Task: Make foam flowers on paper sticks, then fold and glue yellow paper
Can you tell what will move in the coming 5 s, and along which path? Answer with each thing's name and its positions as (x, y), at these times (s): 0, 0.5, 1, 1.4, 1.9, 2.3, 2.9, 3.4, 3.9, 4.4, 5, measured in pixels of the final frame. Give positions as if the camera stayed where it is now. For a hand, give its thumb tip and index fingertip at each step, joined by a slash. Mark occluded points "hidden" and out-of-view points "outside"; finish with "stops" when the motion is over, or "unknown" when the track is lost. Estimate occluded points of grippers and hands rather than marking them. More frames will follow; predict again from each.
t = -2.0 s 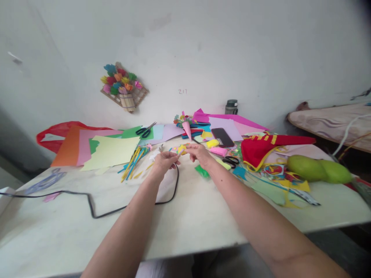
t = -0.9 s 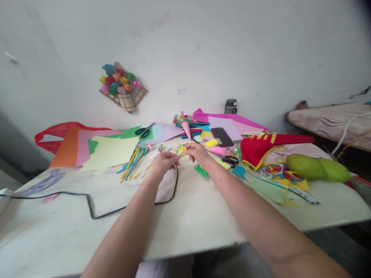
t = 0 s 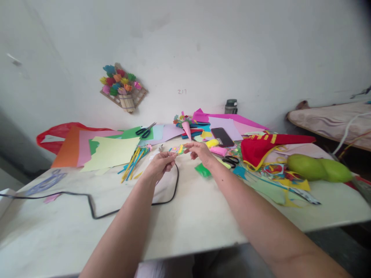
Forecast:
yellow foam flower: (180, 149) (179, 150) (178, 151) (177, 151) (177, 150) (176, 148) (176, 148) (176, 145) (177, 145) (176, 144) (164, 137)
left hand: (178, 155)/(175, 158) (178, 155)/(176, 158) (176, 155)/(176, 158) (177, 156)/(178, 156) (177, 155)/(177, 156) (177, 153)/(177, 152) (178, 154)/(177, 152) (178, 151)/(177, 153) (177, 150)/(175, 157) (175, 151)/(175, 154) (165, 146)/(165, 144)
right hand: (190, 150)/(185, 147) (190, 150)/(184, 145) (187, 154)/(175, 149) (187, 155)/(175, 149) (188, 155)/(175, 148) (187, 156)/(174, 147) (185, 157)/(174, 147) (187, 154)/(182, 140) (179, 154)/(177, 148) (200, 140)/(198, 142) (174, 153)/(176, 158)

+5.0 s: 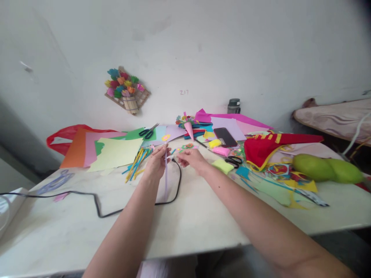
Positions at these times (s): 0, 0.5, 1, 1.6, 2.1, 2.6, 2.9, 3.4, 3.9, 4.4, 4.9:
yellow foam flower: (166, 137) (166, 131) (175, 130) (146, 135) hidden hidden hidden hidden hidden hidden hidden
lavender paper stick: (166, 170) (168, 161) (172, 155) (138, 151) hidden hidden hidden hidden hidden hidden hidden
left hand: (167, 147)/(167, 145) (166, 147)/(166, 149) (174, 150)/(173, 155) (139, 155)/(139, 159) (136, 161)/(135, 163) (147, 151)/(144, 155) (160, 152)/(159, 153) (185, 152)/(186, 163) (156, 146)/(159, 154) (163, 164)/(161, 163) (159, 164)/(161, 163)
right hand: (176, 154)/(178, 159) (165, 173)/(169, 176) (168, 166)/(173, 171) (189, 143)/(189, 150) (188, 146)/(187, 151) (199, 134)/(198, 137) (199, 135)/(197, 138) (189, 141)/(184, 143) (195, 138)/(197, 142) (200, 134)/(201, 144) (178, 163)/(178, 160)

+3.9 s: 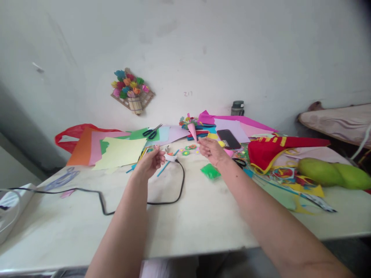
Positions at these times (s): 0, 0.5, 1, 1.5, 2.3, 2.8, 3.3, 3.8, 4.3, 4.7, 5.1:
blue paper stick: (163, 168) (163, 168) (163, 168) (163, 167) (177, 163) (175, 175) (173, 184) (171, 183) (162, 174) (157, 172) (156, 171)
left hand: (160, 146)/(164, 154) (167, 164)/(164, 163) (163, 164)/(165, 163) (160, 165)/(163, 163) (178, 167)/(175, 160) (186, 159)/(185, 164) (185, 159)/(186, 162) (185, 160)/(184, 162) (169, 150)/(167, 151) (162, 149)/(162, 150) (159, 148)/(160, 149)
right hand: (199, 139)/(201, 143) (204, 136)/(205, 146) (182, 164)/(182, 160) (182, 162)/(177, 157) (189, 143)/(183, 150) (183, 150)/(183, 154) (183, 152)/(183, 156) (184, 151)/(188, 156) (187, 151)/(188, 158) (171, 159)/(172, 157) (171, 155)/(167, 153)

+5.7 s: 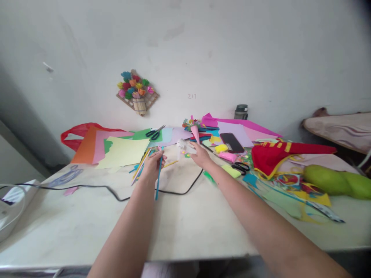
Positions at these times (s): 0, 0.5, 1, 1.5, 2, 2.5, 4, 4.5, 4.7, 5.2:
blue paper stick: (159, 171) (166, 174) stops
white hot glue gun: (185, 147) (196, 146) (198, 151) (198, 150) (197, 149) (196, 150) (194, 153) (201, 147) (198, 148) (198, 148)
left hand: (165, 151)/(164, 152) (176, 159)/(174, 161) stops
right hand: (191, 154)/(189, 143) (190, 155)/(193, 156) (190, 157)/(192, 157) (191, 156)/(194, 160) (192, 156)/(195, 160) (192, 158)/(196, 162) (189, 163)/(194, 162) (193, 155)/(199, 159) stops

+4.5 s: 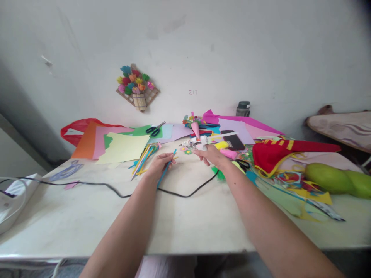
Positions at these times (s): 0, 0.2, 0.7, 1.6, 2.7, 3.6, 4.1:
blue paper stick: (166, 168) (166, 169) (166, 169) (166, 169) (166, 169) (157, 167) (151, 168)
white hot glue gun: (200, 143) (198, 144) (197, 144) (196, 144) (196, 145) (195, 145) (175, 157)
left hand: (175, 156)/(175, 156) (175, 156)/(175, 157) (175, 156)/(175, 157) (175, 156)/(175, 157) (175, 156)/(175, 157) (164, 149)/(164, 149) (155, 145)/(156, 145)
right hand: (192, 151)/(199, 155) (192, 152)/(198, 157) (191, 153)/(198, 157) (191, 153)/(197, 158) (191, 153)/(196, 158) (190, 153)/(194, 155) (181, 162)/(178, 154)

